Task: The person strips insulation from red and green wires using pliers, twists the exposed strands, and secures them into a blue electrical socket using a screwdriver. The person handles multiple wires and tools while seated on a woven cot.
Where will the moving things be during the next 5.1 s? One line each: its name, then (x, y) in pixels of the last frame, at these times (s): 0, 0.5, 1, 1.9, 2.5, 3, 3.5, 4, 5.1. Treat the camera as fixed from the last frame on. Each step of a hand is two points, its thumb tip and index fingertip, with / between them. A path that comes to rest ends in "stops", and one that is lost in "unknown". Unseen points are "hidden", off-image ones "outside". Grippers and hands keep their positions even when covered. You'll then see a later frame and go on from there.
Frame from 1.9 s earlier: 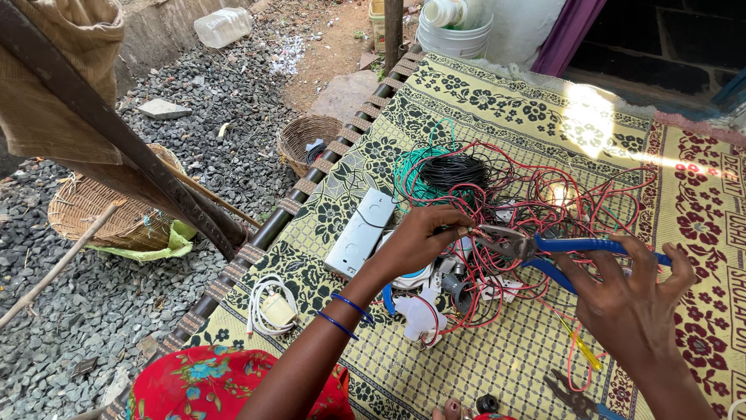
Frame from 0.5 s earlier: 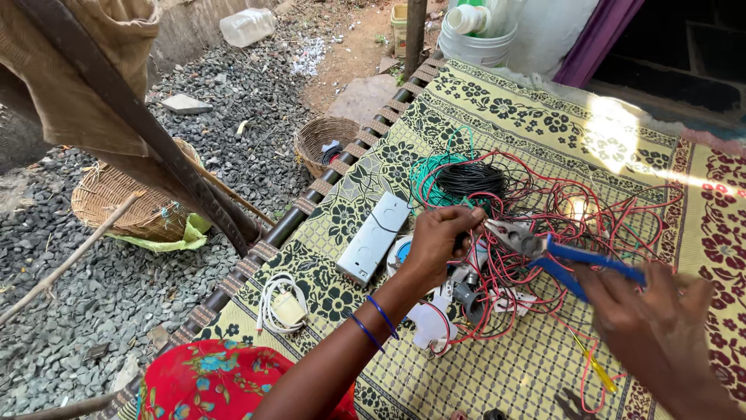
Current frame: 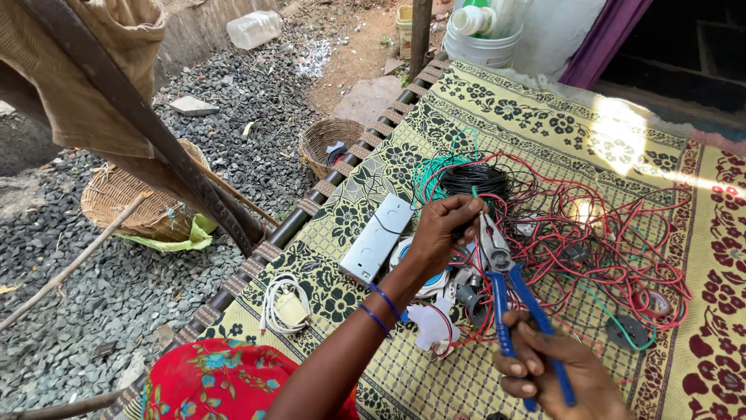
large blue-handled pliers: (508, 289) (469, 328) (544, 263) (541, 252) (511, 272) (494, 291) (528, 279) (528, 264) (495, 284)
small black electrical plug: hidden (421, 204) (449, 226) hidden hidden hidden (450, 222) (458, 233) hidden
left hand: (475, 202)/(482, 213) (420, 178)/(426, 185) (464, 192)/(459, 208) (475, 194)/(468, 212) (473, 197)/(478, 210) (477, 203)/(484, 211) (456, 189)/(456, 203) (473, 196)/(462, 215) (472, 197)/(479, 209)
right hand: (533, 328)/(508, 322) (486, 373)/(469, 362) (563, 310)/(553, 268) (577, 295)/(556, 256) (510, 320)/(494, 307) (523, 339)/(499, 331) (520, 337)/(522, 316) (543, 318)/(533, 285) (525, 329)/(495, 323)

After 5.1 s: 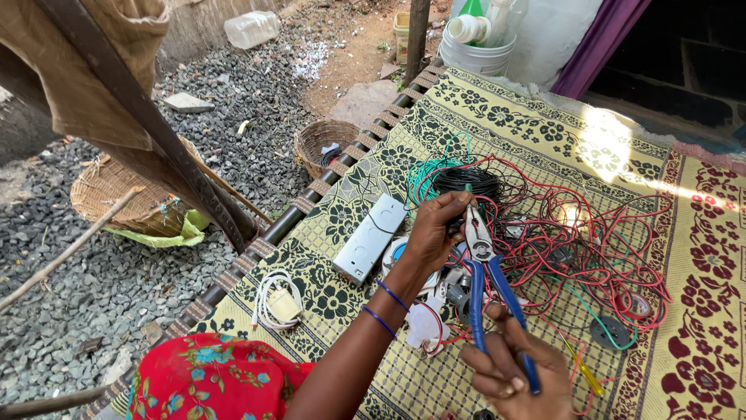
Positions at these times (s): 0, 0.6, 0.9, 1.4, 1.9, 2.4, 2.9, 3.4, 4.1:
large blue-handled pliers: (486, 276) (494, 285) (503, 312) (520, 259) (508, 248) (504, 259) (498, 280) (523, 295) (556, 391)
small black electrical plug: hidden hidden (432, 198) (453, 211) (456, 215) (458, 211) (475, 225) (506, 229) (472, 223)
left hand: (465, 195)/(472, 207) (489, 207)/(496, 215) (430, 165)/(435, 176) (463, 177)/(461, 194) (472, 179)/(462, 198) (468, 181)/(470, 195) (483, 192)/(489, 204) (509, 207)/(517, 215) (484, 186)/(488, 197)
right hand: (515, 320)/(486, 314) (517, 333)/(509, 322) (476, 373)/(464, 366) (509, 315)/(518, 291) (517, 307)/(519, 273) (501, 310)/(510, 296) (535, 330)/(521, 330) (536, 339)/(514, 340) (552, 382)/(551, 385)

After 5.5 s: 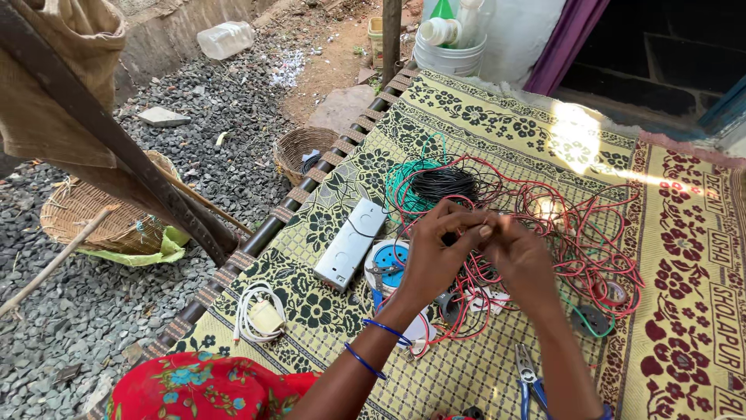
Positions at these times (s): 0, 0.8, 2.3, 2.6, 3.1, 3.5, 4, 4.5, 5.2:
small black electrical plug: (450, 238) (440, 233) (435, 215) (438, 215) (440, 215) (438, 216) (440, 219) (443, 224) hidden
short red wire: hidden hidden (420, 299) (409, 302) (404, 302) (403, 302) (403, 304) (404, 307) hidden
left hand: (484, 233)/(489, 217) (473, 231)/(476, 225) (412, 197)/(448, 203) (420, 198)/(451, 209) (424, 202)/(449, 213) (423, 204)/(448, 213) (428, 208)/(448, 212) (429, 213)/(448, 216) (442, 222)/(445, 230)
right hand: (488, 232)/(479, 218) (485, 239)/(473, 229) (461, 246)/(465, 242) (460, 251)/(463, 251) (457, 250)/(461, 248) (457, 249)/(460, 246) (457, 246)/(462, 245) (457, 246)/(462, 236) (460, 245)/(466, 242)

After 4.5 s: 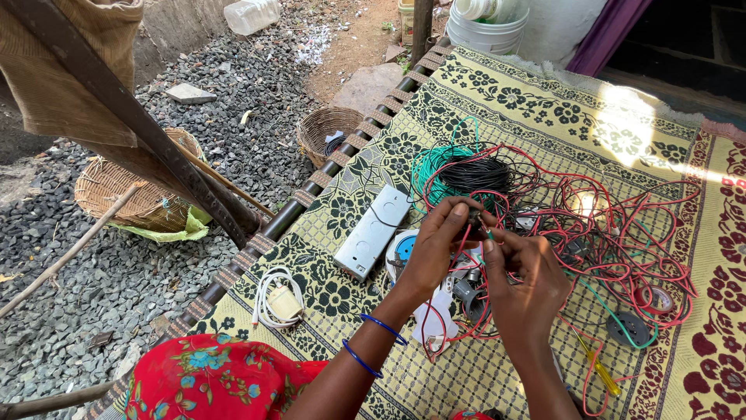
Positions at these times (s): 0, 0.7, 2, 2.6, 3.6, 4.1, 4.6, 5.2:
small black electrical plug: (474, 219) hidden hidden (439, 224) (440, 225) (440, 225) (447, 227) (453, 232)
green wire: (490, 236) (491, 236) (483, 239) (484, 237) (481, 241) (478, 252) (471, 246) (467, 246)
short red wire: (428, 306) hidden hidden hidden hidden (436, 288) (436, 295) (435, 305)
left hand: (460, 206)/(480, 210) (474, 217)/(476, 225) (476, 225)/(480, 226) (473, 216)/(473, 223) (475, 223)/(471, 230) (434, 197)/(450, 200) (434, 196)/(458, 216) (441, 201)/(460, 221)
right hand: (490, 244)/(496, 233) (493, 243)/(500, 241) (490, 243)/(481, 241) (486, 244)/(489, 242) (482, 251)/(483, 248) (481, 260)/(483, 253) (472, 255)/(477, 254) (469, 254)/(472, 254)

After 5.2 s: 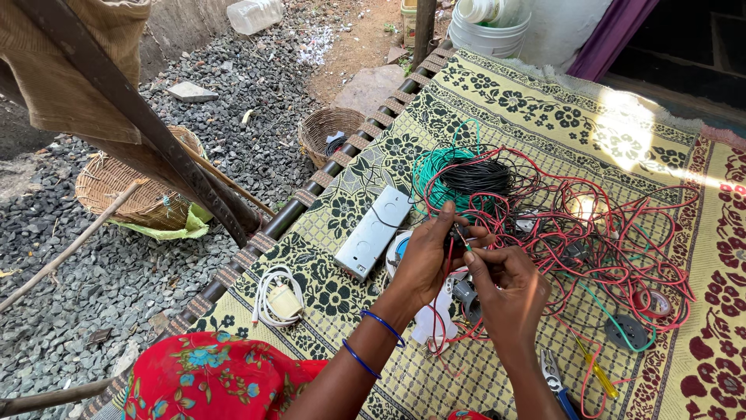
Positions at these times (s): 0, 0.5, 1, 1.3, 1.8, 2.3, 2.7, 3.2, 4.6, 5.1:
small black electrical plug: (455, 233) (460, 237) (459, 240) (460, 241) (461, 244) (449, 237) (379, 251) (354, 252) (393, 246) (391, 246)
green wire: (469, 247) (470, 245) (469, 245) (470, 246) (469, 244) (455, 241) (396, 272) (373, 265) (403, 226) (402, 223)
short red wire: (436, 306) (435, 315) (436, 317) (437, 317) (439, 320) (424, 314) (367, 341) (362, 343) (372, 323) (367, 319)
left hand: (443, 202)/(462, 222) (448, 210)/(466, 227) (445, 211)/(465, 231) (447, 211)/(465, 232) (450, 215)/(466, 233) (442, 211)/(460, 231) (374, 232)/(387, 250) (346, 238)/(361, 249) (385, 227)/(404, 240) (384, 225)/(404, 242)
right hand: (471, 255)/(474, 256) (472, 252)/(477, 252) (470, 251)/(472, 252) (472, 254)/(476, 255) (470, 251)/(473, 252) (456, 247)/(460, 246) (422, 241)/(423, 240) (388, 251)/(385, 242) (397, 241)/(396, 228) (397, 243)/(397, 233)

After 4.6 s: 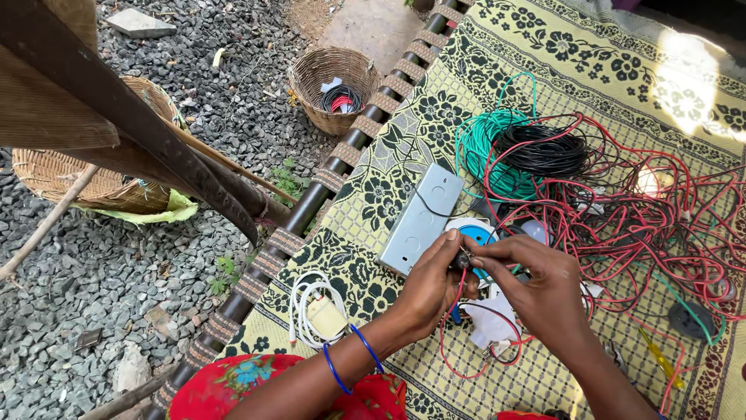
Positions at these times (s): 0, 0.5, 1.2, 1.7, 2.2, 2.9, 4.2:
yellow screwdriver: (660, 356) (660, 356) (660, 356) (660, 356) (660, 356) (660, 356) (607, 310)
small black electrical plug: (460, 258) (464, 262) (463, 257) (456, 253) (455, 253) (446, 250) (453, 247)
green wire: (487, 241) (489, 240) (489, 236) hidden hidden (482, 200) (472, 269)
left hand: (450, 234)/(474, 249) (454, 236)/(478, 254) (452, 234)/(473, 251) (444, 227)/(468, 241) (444, 226)/(468, 243) (439, 220)/(460, 236) (444, 223)/(465, 242)
right hand: (480, 262)/(478, 245) (483, 266)/(483, 253) (477, 259)/(478, 253) (469, 253)/(477, 249) (472, 255)/(468, 240) (455, 243)/(460, 234) (616, 318)/(616, 308)

